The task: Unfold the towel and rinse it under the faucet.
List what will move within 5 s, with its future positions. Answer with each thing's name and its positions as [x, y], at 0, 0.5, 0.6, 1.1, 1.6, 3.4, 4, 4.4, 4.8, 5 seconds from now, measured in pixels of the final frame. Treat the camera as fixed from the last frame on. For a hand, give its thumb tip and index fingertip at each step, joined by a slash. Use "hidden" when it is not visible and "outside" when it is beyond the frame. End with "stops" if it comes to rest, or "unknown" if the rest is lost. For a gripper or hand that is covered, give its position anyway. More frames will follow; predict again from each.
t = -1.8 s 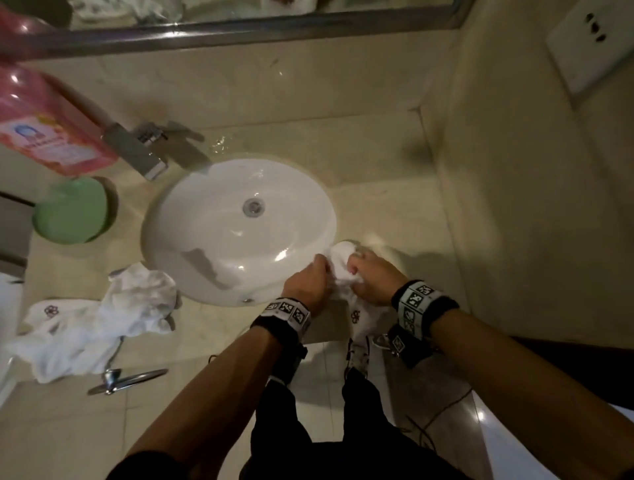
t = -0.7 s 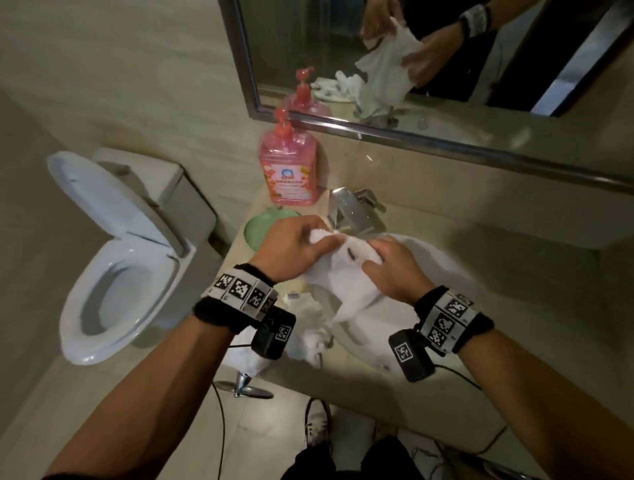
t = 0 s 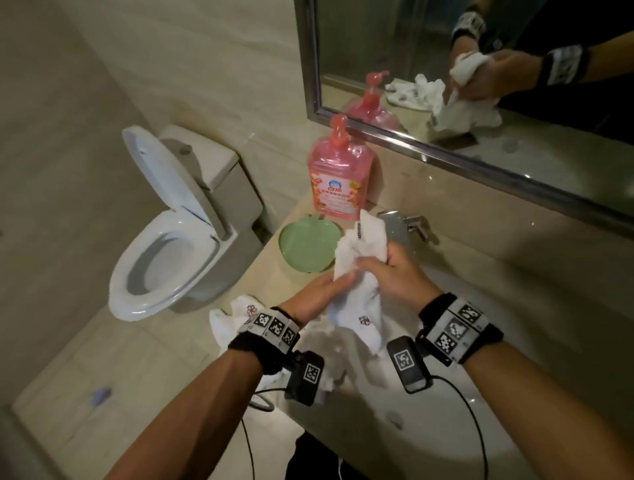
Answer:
white towel with flower emblem: [361, 282] [324, 269] [323, 269] [319, 271] [345, 261] [444, 284] [444, 265] [442, 260] [440, 275] [429, 255]
left hand: [358, 272]/[364, 273] [317, 270]/[323, 280] [317, 270]/[316, 284] [315, 267]/[302, 288] [326, 282]/[326, 277] [454, 210]/[462, 229] [396, 252]/[389, 249] [463, 179]/[464, 205] [504, 234]/[465, 229] [397, 265]/[391, 246]
right hand: [354, 258]/[349, 249] [322, 241]/[327, 234] [319, 243]/[321, 235] [319, 243]/[318, 233] [363, 242]/[363, 235] [462, 200]/[446, 240] [483, 210]/[475, 207] [462, 157]/[438, 190] [457, 189]/[455, 213] [444, 256]/[455, 222]

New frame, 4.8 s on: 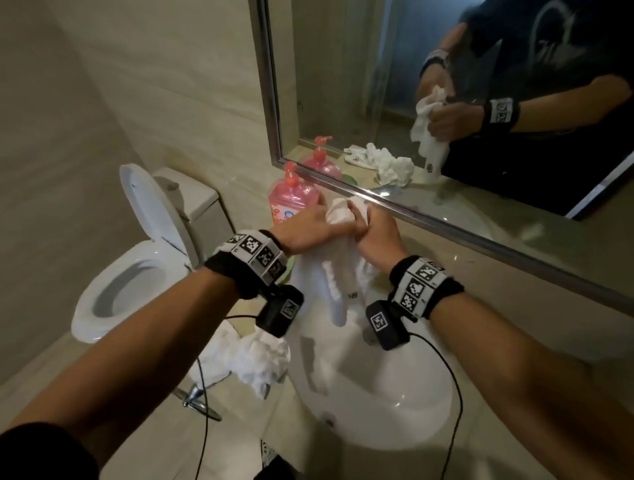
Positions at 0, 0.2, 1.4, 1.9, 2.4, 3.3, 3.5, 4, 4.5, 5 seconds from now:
white towel with flower emblem: [337, 260] [332, 249] [322, 266] [320, 249] [316, 236] [325, 236] [332, 235] [324, 257] [325, 275] [331, 263]
left hand: [365, 226]/[352, 229] [312, 256]/[310, 245] [299, 278]/[296, 261] [311, 220]/[315, 234] [319, 213]/[329, 229] [313, 209]/[315, 241] [332, 207]/[341, 234] [305, 296]/[292, 252] [307, 249]/[303, 248] [334, 197]/[342, 222]
right hand: [349, 205]/[350, 222] [339, 247]/[351, 228] [322, 268]/[335, 243] [331, 234]/[339, 229] [322, 207]/[317, 223] [336, 231]/[341, 231] [334, 203]/[326, 223] [329, 261]/[354, 221] [351, 235]/[349, 243] [340, 184]/[340, 219]

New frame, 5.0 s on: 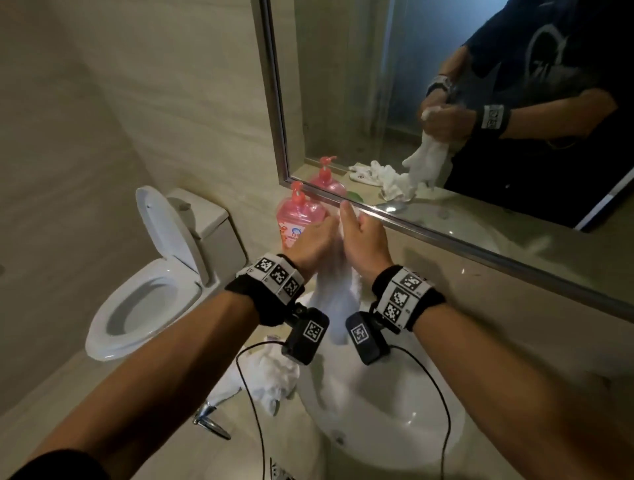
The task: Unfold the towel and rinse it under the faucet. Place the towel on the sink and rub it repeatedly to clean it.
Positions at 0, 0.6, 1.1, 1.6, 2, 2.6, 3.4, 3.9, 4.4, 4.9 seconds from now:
white towel with flower emblem: [337, 277] [330, 282] [331, 269] [328, 279] [319, 291] [324, 266] [329, 266] [335, 255] [343, 298] [349, 313]
left hand: [338, 214]/[347, 238] [344, 230]/[347, 252] [314, 233]/[313, 253] [338, 224]/[345, 248] [288, 280]/[283, 275] [328, 222]/[336, 241] [319, 255]/[314, 257] [335, 230]/[345, 252] [324, 315]/[314, 301] [345, 315]/[336, 323]
right hand: [343, 201]/[344, 235] [347, 215]/[349, 242] [355, 238]/[355, 244] [340, 214]/[330, 234] [346, 284]/[362, 283] [327, 219]/[318, 238] [354, 256]/[354, 256] [338, 231]/[334, 245] [350, 322]/[360, 311] [368, 305]/[360, 296]

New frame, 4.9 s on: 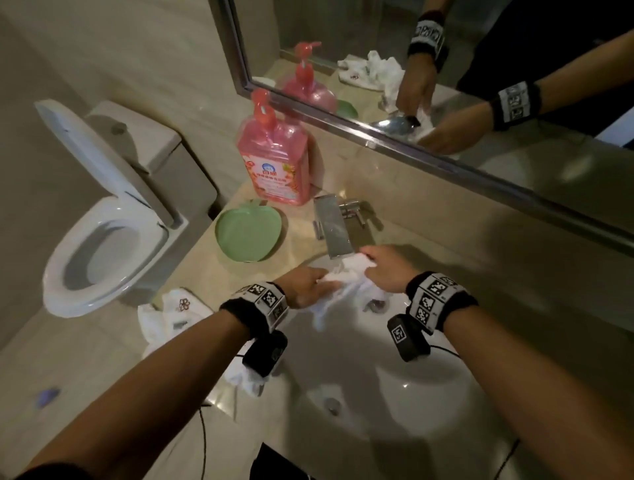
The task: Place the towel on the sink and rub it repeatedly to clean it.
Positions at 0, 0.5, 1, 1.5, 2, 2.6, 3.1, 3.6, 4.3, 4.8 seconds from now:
white towel with flower emblem: [345, 279] [342, 272] [349, 276] [315, 286] [340, 277] [353, 276] [319, 277] [354, 277] [340, 281] [353, 273]
left hand: [341, 285]/[328, 291] [339, 262]/[332, 282] [329, 255]/[326, 264] [305, 266]/[304, 264] [332, 260]/[336, 260] [351, 256]/[350, 255] [303, 254]/[300, 256] [339, 261]/[352, 254] [326, 265]/[334, 266] [332, 258]/[337, 259]
right hand: [368, 268]/[358, 255] [355, 240]/[352, 219] [359, 265]/[358, 270] [321, 256]/[327, 276] [348, 274]/[345, 266] [360, 265]/[362, 260] [320, 252]/[326, 262] [358, 258]/[360, 263] [330, 266]/[329, 260] [358, 260]/[357, 243]

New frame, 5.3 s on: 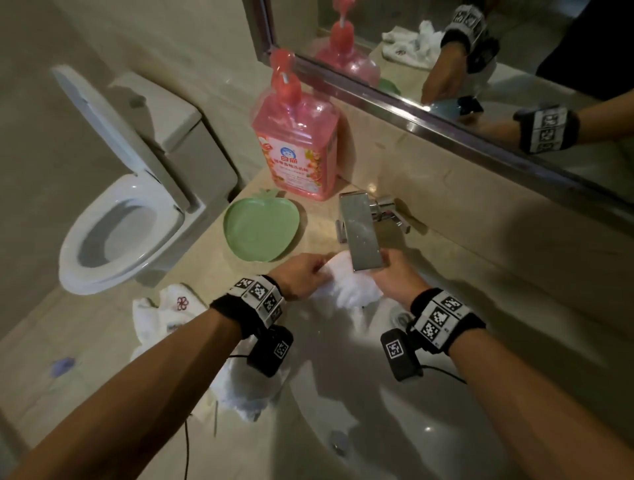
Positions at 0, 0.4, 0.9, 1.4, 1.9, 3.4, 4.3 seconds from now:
white towel with flower emblem: [347, 283] [378, 292] [341, 290] [379, 294] [358, 292] [341, 291] [373, 291]
left hand: [330, 275]/[329, 276] [373, 267]/[381, 265] [342, 259]/[338, 256] [366, 277]/[376, 280] [341, 263]/[338, 275] [338, 260]/[339, 265] [352, 267]/[359, 265]
right hand: [362, 270]/[355, 266] [373, 276]/[379, 282] [336, 267]/[339, 273] [364, 286]/[370, 271] [366, 279]/[358, 264] [339, 285]/[336, 266] [380, 258]/[373, 255]

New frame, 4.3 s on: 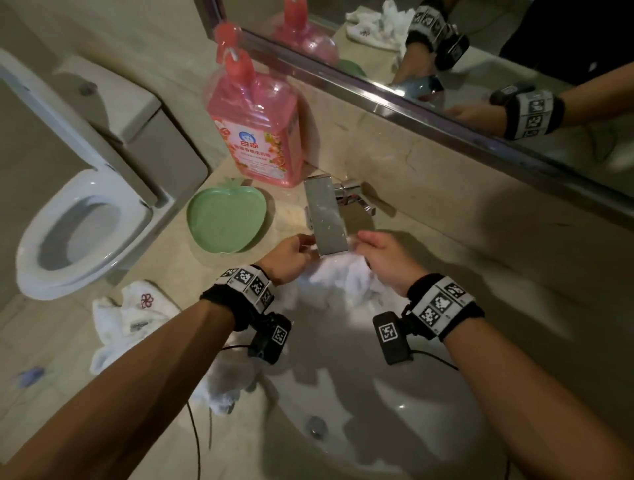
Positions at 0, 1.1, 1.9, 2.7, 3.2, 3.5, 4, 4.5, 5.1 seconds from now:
white towel with flower emblem: [343, 276] [348, 273] [330, 284] [336, 283] [313, 288] [320, 289] [326, 283] [324, 290] [328, 285]
left hand: [322, 253]/[328, 251] [348, 253]/[349, 249] [316, 253]/[316, 255] [318, 258]/[308, 267] [269, 254]/[260, 273] [280, 259]/[280, 280] [325, 279]/[333, 291] [305, 268]/[305, 268] [298, 254]/[293, 257]
right hand: [348, 242]/[341, 240] [343, 270]/[350, 266] [307, 278]/[310, 273] [354, 277]/[361, 262] [354, 283]/[363, 270] [359, 275]/[361, 275] [337, 280]/[331, 256] [344, 282]/[326, 268] [371, 260]/[365, 259]

